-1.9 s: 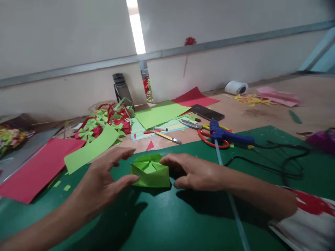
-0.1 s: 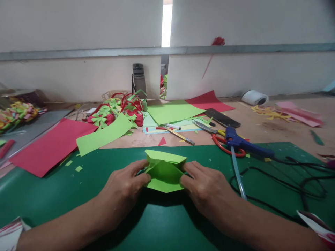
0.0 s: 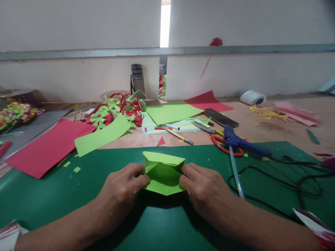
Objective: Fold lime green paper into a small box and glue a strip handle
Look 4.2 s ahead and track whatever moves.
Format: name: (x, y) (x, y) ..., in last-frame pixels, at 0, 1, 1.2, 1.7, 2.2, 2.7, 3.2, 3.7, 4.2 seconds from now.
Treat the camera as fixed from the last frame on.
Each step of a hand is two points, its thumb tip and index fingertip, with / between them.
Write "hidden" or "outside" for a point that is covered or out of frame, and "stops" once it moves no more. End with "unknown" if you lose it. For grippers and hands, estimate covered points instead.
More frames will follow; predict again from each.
folded lime green paper box: (163, 173) (163, 165) (164, 166) (163, 168) (162, 175) (161, 175) (159, 168) stops
left hand: (139, 178)/(147, 182) (151, 163)/(150, 154) (150, 175)/(152, 157) (143, 178)/(150, 180) (140, 186)/(144, 190) (141, 188)/(144, 193) (151, 173)/(147, 181) (152, 166)/(146, 175) (145, 170)/(143, 159)
right hand: (189, 179)/(187, 191) (178, 160)/(175, 157) (178, 165)/(181, 168) (178, 179)/(172, 184) (179, 185)/(178, 189) (176, 183)/(171, 188) (170, 171)/(176, 181) (170, 165)/(180, 170) (170, 168)/(177, 171)

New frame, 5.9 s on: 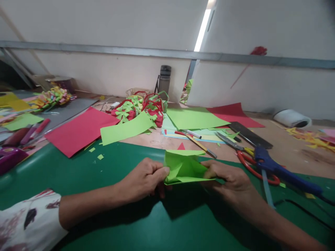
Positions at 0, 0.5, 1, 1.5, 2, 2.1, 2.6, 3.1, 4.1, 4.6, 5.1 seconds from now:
folded lime green paper box: (185, 168) (192, 178) (195, 185) (197, 189) (197, 189) (196, 189) (193, 184) (195, 183) (194, 177) (194, 174) (194, 178)
left hand: (172, 169)/(171, 190) (184, 179)/(181, 202) (187, 185)/(181, 206) (186, 191)/(176, 211) (185, 198)/(177, 214) (184, 198)/(180, 212) (175, 207)/(181, 218) (181, 204)/(182, 213) (180, 200)/(183, 198) (175, 190)/(177, 192) (176, 188)/(176, 192)
right hand: (203, 178)/(208, 186) (189, 198)/(188, 207) (202, 203)/(190, 221) (207, 208)/(203, 228) (208, 209)/(190, 222) (206, 208)/(191, 219) (202, 204)/(186, 211) (198, 201)/(194, 210) (191, 191)/(194, 199) (189, 191)/(193, 199) (197, 182)/(194, 182)

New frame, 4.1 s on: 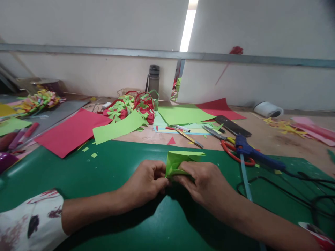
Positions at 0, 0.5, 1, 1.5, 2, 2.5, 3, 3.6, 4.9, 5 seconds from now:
folded lime green paper box: (181, 163) (181, 160) (180, 163) (175, 165) (175, 156) (174, 158) (176, 160) (175, 159) (173, 161) (173, 161)
left hand: (169, 184)/(171, 182) (164, 176)/(166, 178) (165, 174)/(165, 177) (170, 174)/(169, 163) (163, 163)/(161, 155) (165, 163)/(159, 154) (175, 196)/(180, 168) (179, 218)/(182, 172) (164, 182)/(161, 172) (164, 179)/(164, 169)
right hand: (178, 175)/(181, 182) (176, 174)/(180, 182) (183, 167)/(181, 167) (184, 166)/(178, 153) (189, 161)/(185, 148) (190, 165)/(184, 144) (190, 166)/(187, 141) (179, 211)/(176, 171) (187, 177)/(185, 169) (187, 173)/(186, 167)

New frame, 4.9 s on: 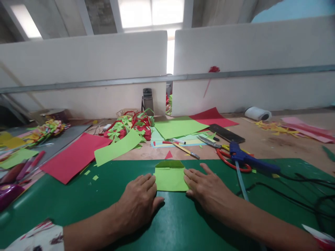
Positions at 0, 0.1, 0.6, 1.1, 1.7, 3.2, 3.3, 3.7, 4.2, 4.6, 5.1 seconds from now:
folded lime green paper box: (171, 176) (170, 175) (173, 166) (172, 163) (162, 153) stops
lime green paper strip: (119, 148) (119, 148) (119, 148) (118, 147) (111, 179) (166, 190) (164, 183) (168, 183) stops
left hand: (162, 199)/(159, 189) (162, 196)/(162, 185) (159, 175)/(160, 164) (146, 152)/(144, 151) (157, 183)/(155, 172) (140, 197)/(145, 202) (141, 196)/(144, 203) (145, 187)/(139, 198) (147, 184)/(140, 193) stops
right hand: (186, 191)/(183, 182) (186, 186)/(184, 180) (189, 176)/(184, 166) (187, 171)/(181, 163) (187, 174)/(182, 171) unknown

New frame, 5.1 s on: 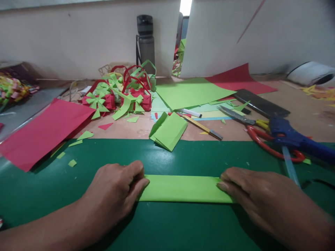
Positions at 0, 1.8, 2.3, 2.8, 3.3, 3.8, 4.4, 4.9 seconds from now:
lime green paper strip: (183, 189) (185, 190) (172, 188) (176, 189) (185, 191) (182, 191) (182, 189) (180, 184)
left hand: (143, 177)/(137, 186) (142, 178)/(144, 170) (135, 177)/(128, 162) outside/(186, 189) outside/(199, 196) outside/(208, 208) outside/(178, 199) (124, 241)/(129, 195)
right hand: (220, 182)/(233, 196) (228, 180)/(245, 193) (232, 198)/(188, 189) (225, 196)/(191, 188) (236, 195)/(212, 181) (227, 207)/(211, 188) (248, 219)/(231, 208) (249, 221)/(241, 224)

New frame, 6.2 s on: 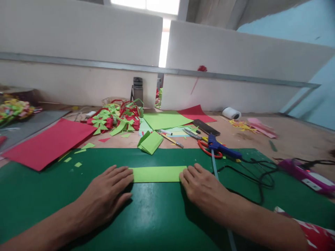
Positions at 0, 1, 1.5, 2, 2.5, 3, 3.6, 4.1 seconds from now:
lime green paper strip: (157, 174) (154, 168) (137, 153) (126, 167) (162, 167) (156, 160) (150, 167) (154, 167)
left hand: (130, 195)/(137, 180) (153, 175)/(155, 177) (131, 155)/(135, 162) (157, 173)/(157, 174) (155, 168)/(155, 171) (117, 161)/(122, 163) (155, 208)/(163, 177) (151, 199)/(160, 176)
right hand: (190, 180)/(188, 181) (170, 170)/(163, 171) (184, 151)/(178, 154) (171, 164)/(165, 168) (171, 165)/(168, 172) (181, 156)/(176, 163) (166, 171)/(165, 173) (174, 143)/(174, 139)

